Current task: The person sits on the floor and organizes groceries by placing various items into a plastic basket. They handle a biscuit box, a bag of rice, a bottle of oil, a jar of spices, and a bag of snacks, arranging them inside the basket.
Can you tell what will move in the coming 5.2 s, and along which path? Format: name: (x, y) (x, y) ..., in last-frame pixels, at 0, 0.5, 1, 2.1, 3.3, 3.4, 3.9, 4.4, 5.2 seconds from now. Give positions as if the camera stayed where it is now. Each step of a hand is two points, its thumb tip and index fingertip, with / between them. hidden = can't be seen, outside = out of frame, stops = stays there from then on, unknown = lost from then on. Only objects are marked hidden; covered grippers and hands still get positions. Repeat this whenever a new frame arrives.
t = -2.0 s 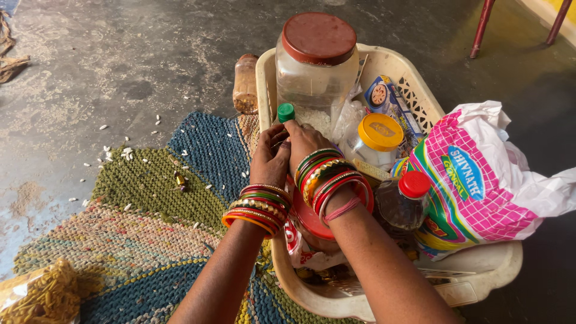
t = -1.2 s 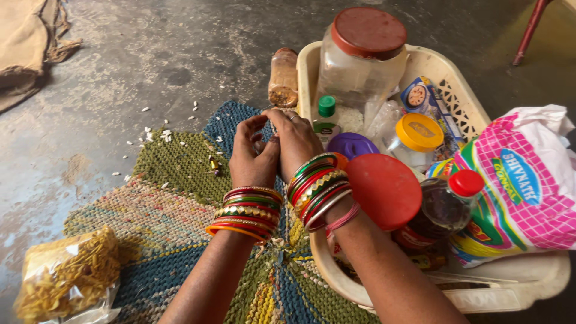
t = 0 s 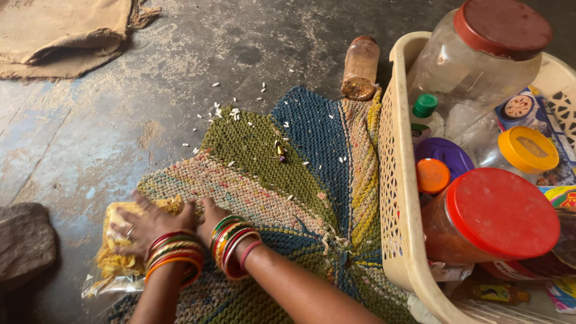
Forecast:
clear bag of yellow snack mix: (124, 252) (158, 234) (229, 218) (249, 182) (250, 189) (250, 184) (306, 122) (561, 63) outside
left hand: (192, 200)/(129, 190) (149, 198)/(96, 217) (215, 198)/(189, 201) (199, 190)/(199, 183) (224, 180)/(217, 183) (214, 172)/(212, 172) (231, 98)/(232, 111) (359, 57)/(320, 58) (460, 82)/(391, 67)
right hand: (189, 223)/(203, 203) (176, 229)/(202, 207) (242, 199)/(272, 191) (299, 163)/(289, 168) (270, 183)/(283, 186) (267, 177)/(279, 185) (290, 170)/(286, 116) (433, 112)/(429, 72) (516, 107)/(520, 73)

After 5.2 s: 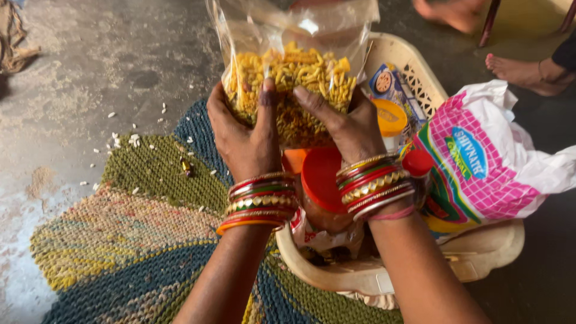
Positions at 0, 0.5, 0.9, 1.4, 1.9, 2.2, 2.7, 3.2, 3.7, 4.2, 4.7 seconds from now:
clear bag of yellow snack mix: (290, 76) (293, 89) (295, 90) (311, 80) (359, 62) (377, 54) (360, 56) (345, 61) (345, 65) (339, 89) (341, 109)
left hand: (266, 85)/(222, 80) (269, 92)/(225, 88) (273, 92)/(229, 87) (295, 71)/(247, 70) (353, 46)/(299, 41) (387, 37)/(337, 34) (387, 43)/(345, 38) (368, 55)/(329, 52) (363, 56)/(330, 51) (352, 66)/(314, 79) (350, 85)/(321, 76)
right hand: (302, 98)/(313, 69) (301, 102)/(309, 76) (304, 103)/(313, 77) (327, 89)/(335, 65) (391, 63)/(391, 48) (419, 53)/(418, 40) (420, 58)/(415, 48) (398, 72)/(404, 57) (388, 75)/(400, 56) (385, 82)/(396, 70) (388, 87)/(406, 78)

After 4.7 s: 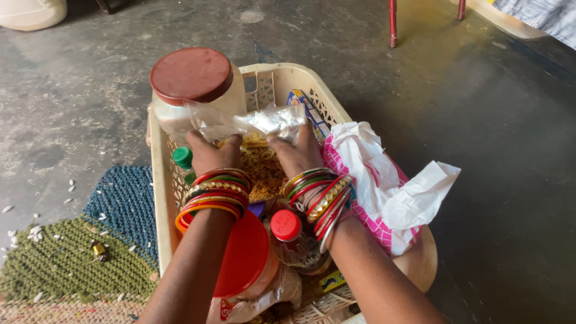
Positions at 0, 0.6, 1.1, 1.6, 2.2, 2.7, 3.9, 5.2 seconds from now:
clear bag of yellow snack mix: (255, 151) (269, 160) (278, 157) (276, 160) (277, 157) (311, 148) stops
left hand: (237, 137)/(203, 135) (231, 126)/(187, 101) (261, 145)/(234, 111) (276, 155)/(257, 129) (264, 153)/(250, 119) (188, 152)/(177, 122) (79, 265)/(69, 245) (62, 237)/(59, 233)
right hand: (271, 136)/(294, 119) (295, 130)/(315, 101) (294, 152)/(284, 134) (281, 155)/(280, 152) (276, 150)/(273, 131) (199, 151)/(177, 137) (89, 259)/(69, 248) (56, 232)/(64, 234)

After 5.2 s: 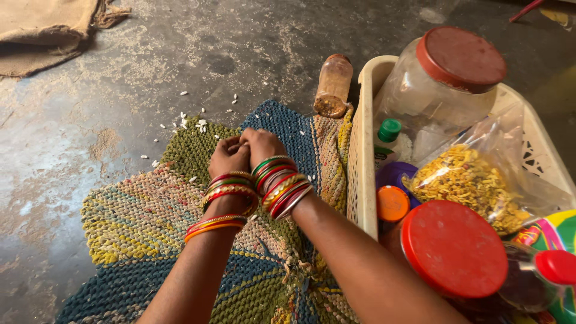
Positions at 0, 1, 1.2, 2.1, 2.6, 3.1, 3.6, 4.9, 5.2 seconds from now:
cream plastic basket of groceries: (468, 207) (468, 207) (468, 207) (468, 207) (468, 207) (468, 207) (468, 207) (472, 226) (457, 215)
left hand: (246, 144)/(239, 140) (442, 141)/(421, 140) (448, 144)/(427, 144) (480, 140)/(459, 135) (459, 146)/(427, 137) (493, 208)/(463, 193) (514, 285)/(476, 245) outside/(471, 264) outside/(447, 239)
right hand: (246, 139)/(246, 143) (442, 142)/(434, 141) (444, 148)/(439, 142) (480, 142)/(469, 140) (450, 153)/(441, 147) (476, 214)/(462, 209) (508, 289)/(484, 252) outside outside

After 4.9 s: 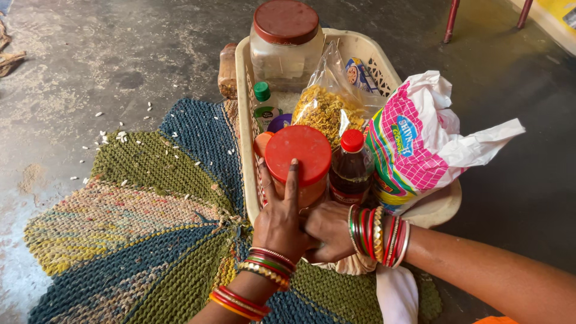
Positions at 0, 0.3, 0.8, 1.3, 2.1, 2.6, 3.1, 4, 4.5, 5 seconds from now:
clear bag of yellow snack mix: (329, 106) (329, 106) (329, 106) (329, 106) (322, 74) (300, 78) (313, 74) (307, 90) stops
cream plastic basket of groceries: (337, 144) (327, 139) (309, 138) (315, 141) (305, 142) (287, 149) (282, 149) (287, 147) (282, 148) (280, 148)
left hand: (310, 239)/(290, 155) (279, 227)/(271, 144) (228, 190)/(237, 116) (235, 151)/(229, 110) (308, 205)/(294, 219) (246, 200)/(234, 209) (215, 186)/(201, 193) (205, 178)/(160, 149) (194, 165)/(150, 137) (173, 145)/(141, 108)
right hand: (310, 256)/(316, 241) (277, 245)/(288, 233) (209, 206)/(218, 197) (240, 183)/(239, 163) (277, 111)/(275, 112) (259, 106)/(256, 116) (243, 110)/(241, 116) (323, 70)/(337, 42) (321, 88)/(329, 82) (307, 115)/(309, 120)

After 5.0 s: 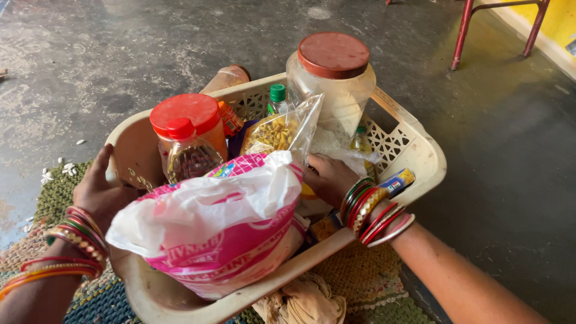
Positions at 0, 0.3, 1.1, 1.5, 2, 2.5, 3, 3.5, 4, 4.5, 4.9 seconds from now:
cream plastic basket of groceries: (270, 193) (276, 193) (283, 197) (281, 202) (281, 196) (269, 212) (275, 219) (276, 217) (264, 200) (264, 197) (264, 204)
left hand: (142, 194)/(108, 150) (151, 200)/(104, 150) (215, 242)/(192, 205) (337, 280)/(334, 242) (321, 248)/(326, 236) (255, 289)/(268, 271) outside/(283, 291) (417, 301)/(369, 232) (420, 251)/(413, 244) (414, 237)/(410, 231) (410, 254)/(410, 241)
right hand: (299, 167)/(303, 169) (300, 176)/(312, 180) (350, 202)/(351, 186) (379, 275)/(353, 238) (364, 239)/(341, 226) (313, 287)/(301, 271) (320, 309)/(313, 292) (389, 222)/(384, 205) (426, 175)/(412, 144) (411, 151)/(419, 136) (414, 157)/(420, 147)

